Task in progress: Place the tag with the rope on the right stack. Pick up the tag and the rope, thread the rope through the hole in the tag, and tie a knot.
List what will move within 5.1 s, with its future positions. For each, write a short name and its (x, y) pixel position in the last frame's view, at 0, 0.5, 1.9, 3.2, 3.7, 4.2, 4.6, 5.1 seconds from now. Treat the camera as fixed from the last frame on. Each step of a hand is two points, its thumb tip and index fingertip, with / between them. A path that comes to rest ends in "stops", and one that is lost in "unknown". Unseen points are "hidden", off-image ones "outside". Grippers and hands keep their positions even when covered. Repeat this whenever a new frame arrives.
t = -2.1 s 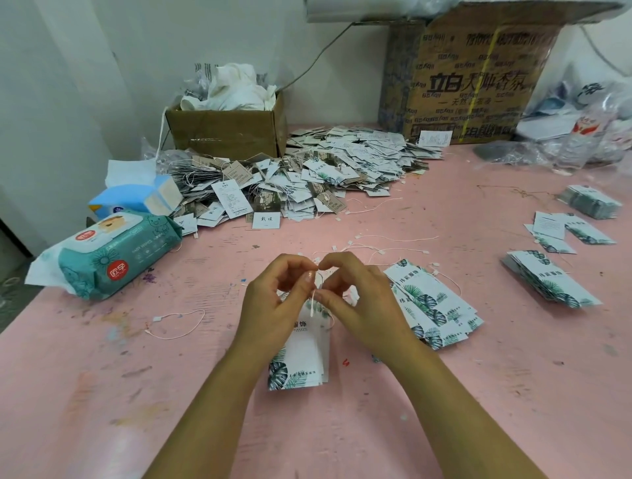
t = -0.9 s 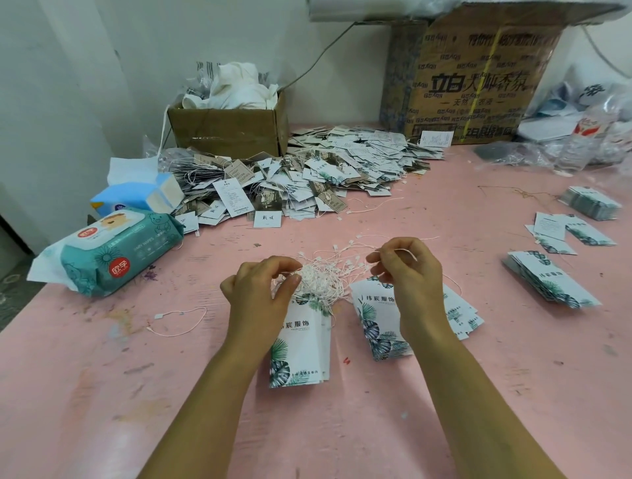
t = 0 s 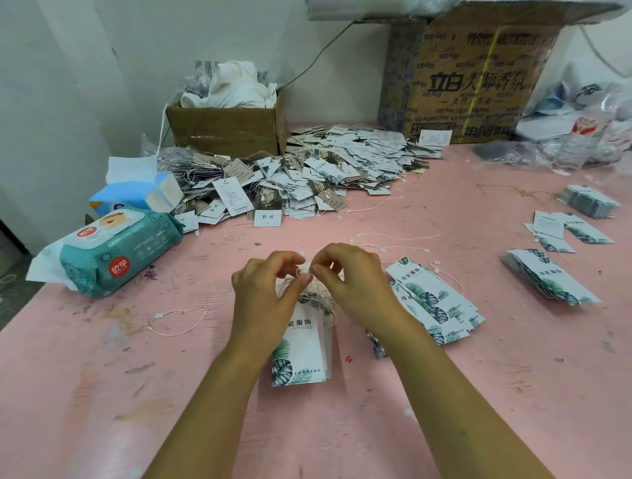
white tag string: (305, 270) (304, 269) (308, 271) (335, 252) (341, 253) (324, 272) hidden hidden
left hand: (311, 272)/(307, 258) (303, 271)/(299, 265) (308, 273)/(305, 267) (304, 264)/(307, 264) (300, 261)/(304, 265) (328, 286)/(326, 262) (290, 285)/(300, 263) (279, 282)/(292, 289)
right hand: (310, 263)/(307, 267) (305, 271)/(307, 273) (307, 257)/(303, 268) (372, 229)/(372, 229) (386, 263)/(381, 235) (333, 264)/(321, 244) (293, 332)/(314, 311) (293, 342)/(298, 280)

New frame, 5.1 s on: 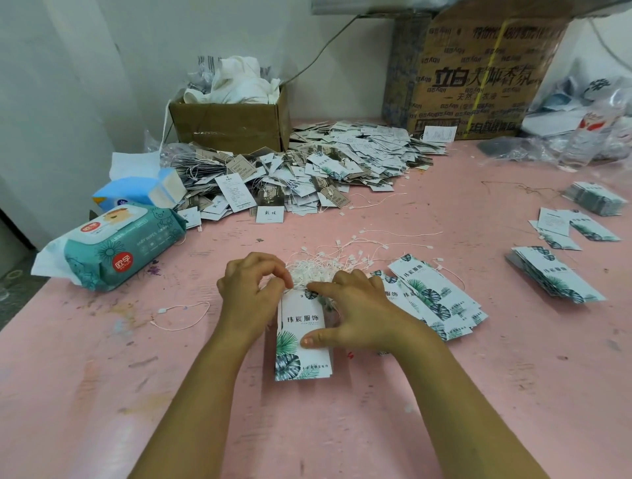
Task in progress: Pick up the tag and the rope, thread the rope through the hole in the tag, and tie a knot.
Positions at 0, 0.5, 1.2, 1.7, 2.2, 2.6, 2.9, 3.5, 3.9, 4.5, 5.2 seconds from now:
leaf-print paper tag: (301, 334) (311, 316) (302, 303) (310, 316) (329, 327) (335, 305) (335, 296) (337, 305) (335, 308) (332, 308) (324, 311)
leaf-print paper tag: hidden hidden (384, 307) (350, 306) (343, 308) (350, 307) (358, 297) (345, 307) (342, 310) (338, 310) (333, 311)
white tag string: hidden hidden hidden hidden hidden (366, 243) (346, 246) (332, 256) (327, 258) (317, 261) (314, 264)
left hand: (281, 278)/(294, 285) (309, 279)/(301, 270) (294, 259)/(306, 266) (306, 263)/(317, 275) (322, 278)/(329, 289) (328, 277)/(333, 281) (325, 272)/(321, 257) (322, 270)/(332, 265) (328, 274)/(338, 264) (316, 268)/(324, 276) (310, 266)/(314, 273)
right hand: (295, 337)/(300, 276) (308, 281)/(311, 244) (369, 290)/(389, 283) (350, 263)/(351, 273) (333, 258)/(328, 263) (396, 230)/(390, 216) (352, 246)/(349, 245) (338, 251)/(339, 248) (335, 254)/(336, 257) (322, 261)/(324, 262) (326, 259)/(317, 261)

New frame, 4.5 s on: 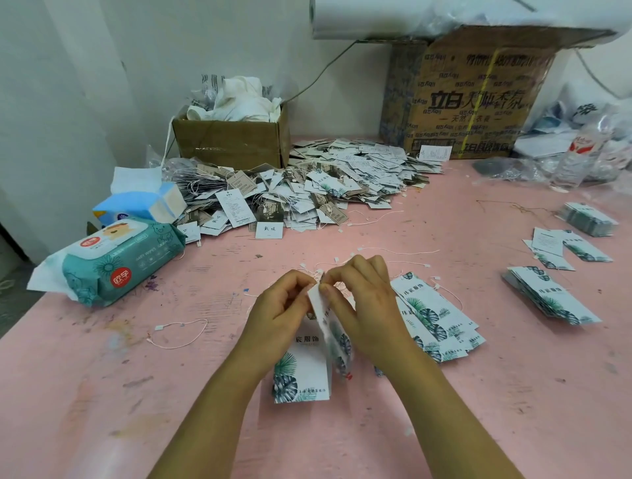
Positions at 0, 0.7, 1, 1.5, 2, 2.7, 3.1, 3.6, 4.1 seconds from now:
leaf-print paper tag: (332, 329) (323, 331) (321, 331) (315, 318) (316, 319) (325, 319) (329, 325) (331, 331) (330, 331)
leaf-print paper tag: (338, 331) (333, 331) (331, 329) (323, 316) (324, 316) (333, 317) (335, 322) (336, 329) (335, 329)
white tag string: (317, 281) (314, 284) (312, 279) (325, 278) (326, 273) (323, 278) (321, 289) stops
left hand: (316, 287)/(324, 296) (310, 285)/(314, 293) (296, 276)/(303, 283) (280, 274)/(285, 280) (287, 266)/(292, 278) (313, 282)/(310, 270) (318, 289)/(322, 284) (317, 292)/(322, 289) (318, 294)/(322, 291)
right hand: (322, 281)/(324, 281) (326, 279)/(317, 280) (330, 281)/(322, 279) (355, 271)/(363, 281) (372, 265)/(351, 255) (333, 275)/(333, 273) (322, 283)/(323, 281) (320, 285)/(321, 285) (320, 291)/(323, 289)

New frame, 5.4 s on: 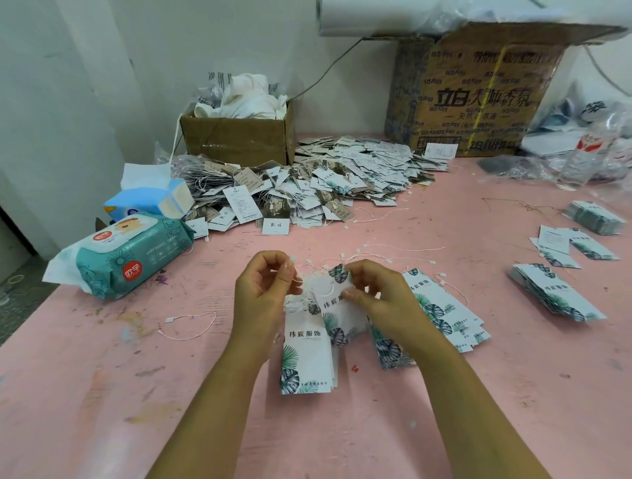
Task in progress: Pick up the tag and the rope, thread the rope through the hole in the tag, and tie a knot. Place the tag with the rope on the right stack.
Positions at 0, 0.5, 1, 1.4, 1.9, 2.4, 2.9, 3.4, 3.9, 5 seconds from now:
leaf-print paper tag: (338, 305) (341, 286) (373, 270) (420, 292) (413, 283) (430, 300) stops
leaf-print paper tag: (343, 305) (344, 286) (374, 272) (421, 295) (413, 288) hidden hidden hidden hidden hidden
white tag string: (316, 279) (343, 262) (380, 247) hidden hidden hidden hidden hidden hidden hidden
white tag string: hidden hidden hidden hidden hidden (315, 292) (327, 277) (326, 280) (346, 263) (351, 276)
left hand: (291, 263)/(293, 265) (325, 278)/(329, 282) (328, 285)/(332, 272) (298, 311)/(312, 291) (304, 295)/(309, 296) (312, 288)/(318, 289) (301, 284)/(306, 286) (332, 289)/(335, 281) (312, 276)/(310, 298) (324, 283)/(328, 292)
right hand: (340, 291)/(337, 275) (347, 271)/(346, 257) (381, 255)/(383, 243) (441, 284)/(432, 274) (425, 291)/(428, 304) (311, 297)/(310, 285) (348, 266)/(345, 267) (330, 276)/(325, 274) (380, 253)/(377, 254) (394, 280)/(385, 277)

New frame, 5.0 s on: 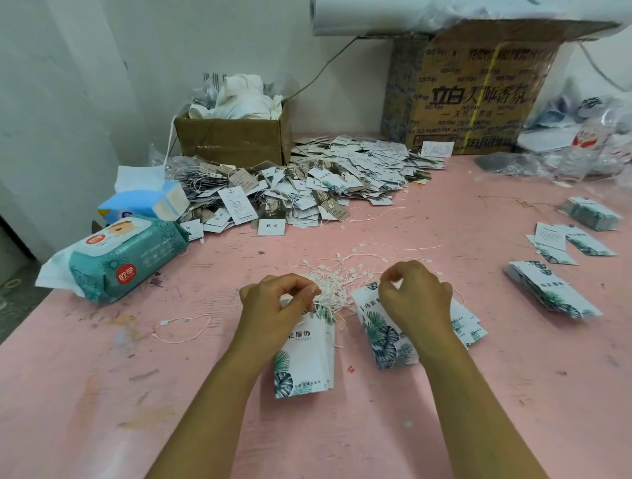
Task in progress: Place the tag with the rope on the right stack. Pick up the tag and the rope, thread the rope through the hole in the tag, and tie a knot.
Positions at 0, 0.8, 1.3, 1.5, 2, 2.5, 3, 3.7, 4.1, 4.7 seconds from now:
leaf-print paper tag: (301, 354) (301, 354) (299, 349) (301, 350) (300, 339) (298, 330) (304, 326) (324, 310) (325, 305) (321, 312)
leaf-print paper tag: (380, 321) (380, 321) (380, 321) (380, 321) (380, 321) (380, 321) (378, 310) (322, 316) (330, 303) (329, 308)
white tag string: (346, 276) hidden hidden hidden hidden hidden hidden (362, 257) (362, 257) (344, 261)
left hand: (318, 283)/(322, 293) (300, 315)/(306, 294) (261, 289)/(268, 280) (244, 296)/(261, 278) (310, 296)/(298, 291) (303, 288)/(308, 282) (300, 281)/(309, 277) (311, 285)/(314, 263) (313, 281)/(316, 267) (312, 279)/(323, 272)
right hand: (390, 280)/(380, 276) (294, 340)/(296, 312) (297, 346)/(296, 296) (300, 349)/(300, 288) (299, 331)/(302, 275) (375, 290)/(385, 271) (378, 282)/(385, 278) (327, 285)/(340, 295) (336, 274)/(338, 289) (343, 267)/(341, 268)

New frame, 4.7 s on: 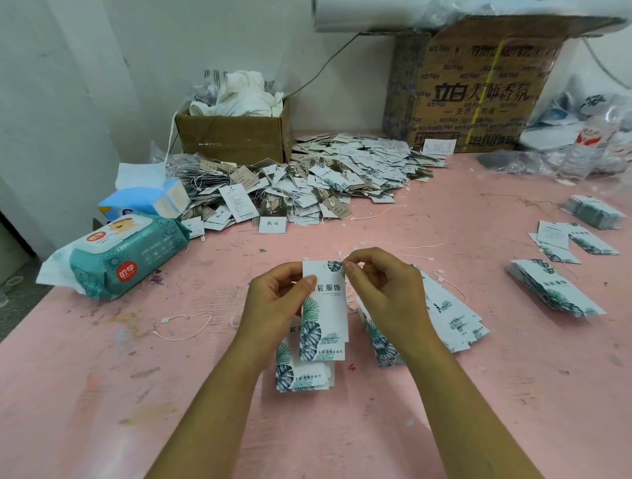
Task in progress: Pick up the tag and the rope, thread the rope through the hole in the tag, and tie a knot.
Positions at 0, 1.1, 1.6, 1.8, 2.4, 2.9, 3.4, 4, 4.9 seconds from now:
leaf-print paper tag: (323, 310) (328, 307) (333, 314) (336, 325) (318, 297) (317, 301) (316, 305) (329, 316) (330, 317)
leaf-print paper tag: (331, 306) (334, 305) (338, 312) (343, 322) (324, 297) (324, 299) (324, 305) (335, 314) (336, 315)
white tag string: (346, 259) (327, 276) (316, 270) (319, 278) (316, 264) (324, 264) (322, 269) (326, 279) (325, 277)
left hand: (313, 277)/(325, 270) (319, 283)/(325, 281) (313, 285)/(317, 291) (305, 290)/(314, 291) (276, 264)/(274, 263) (283, 264)/(282, 252) (294, 262)/(294, 256) (320, 278)/(324, 275) (322, 276)/(326, 275)
right hand: (344, 265)/(342, 266) (329, 275)/(328, 275) (323, 281)/(313, 268) (331, 279)/(324, 278) (360, 262)/(356, 263) (365, 257)/(358, 251) (354, 260)/(346, 249) (326, 277)/(327, 273) (328, 278)/(322, 265)

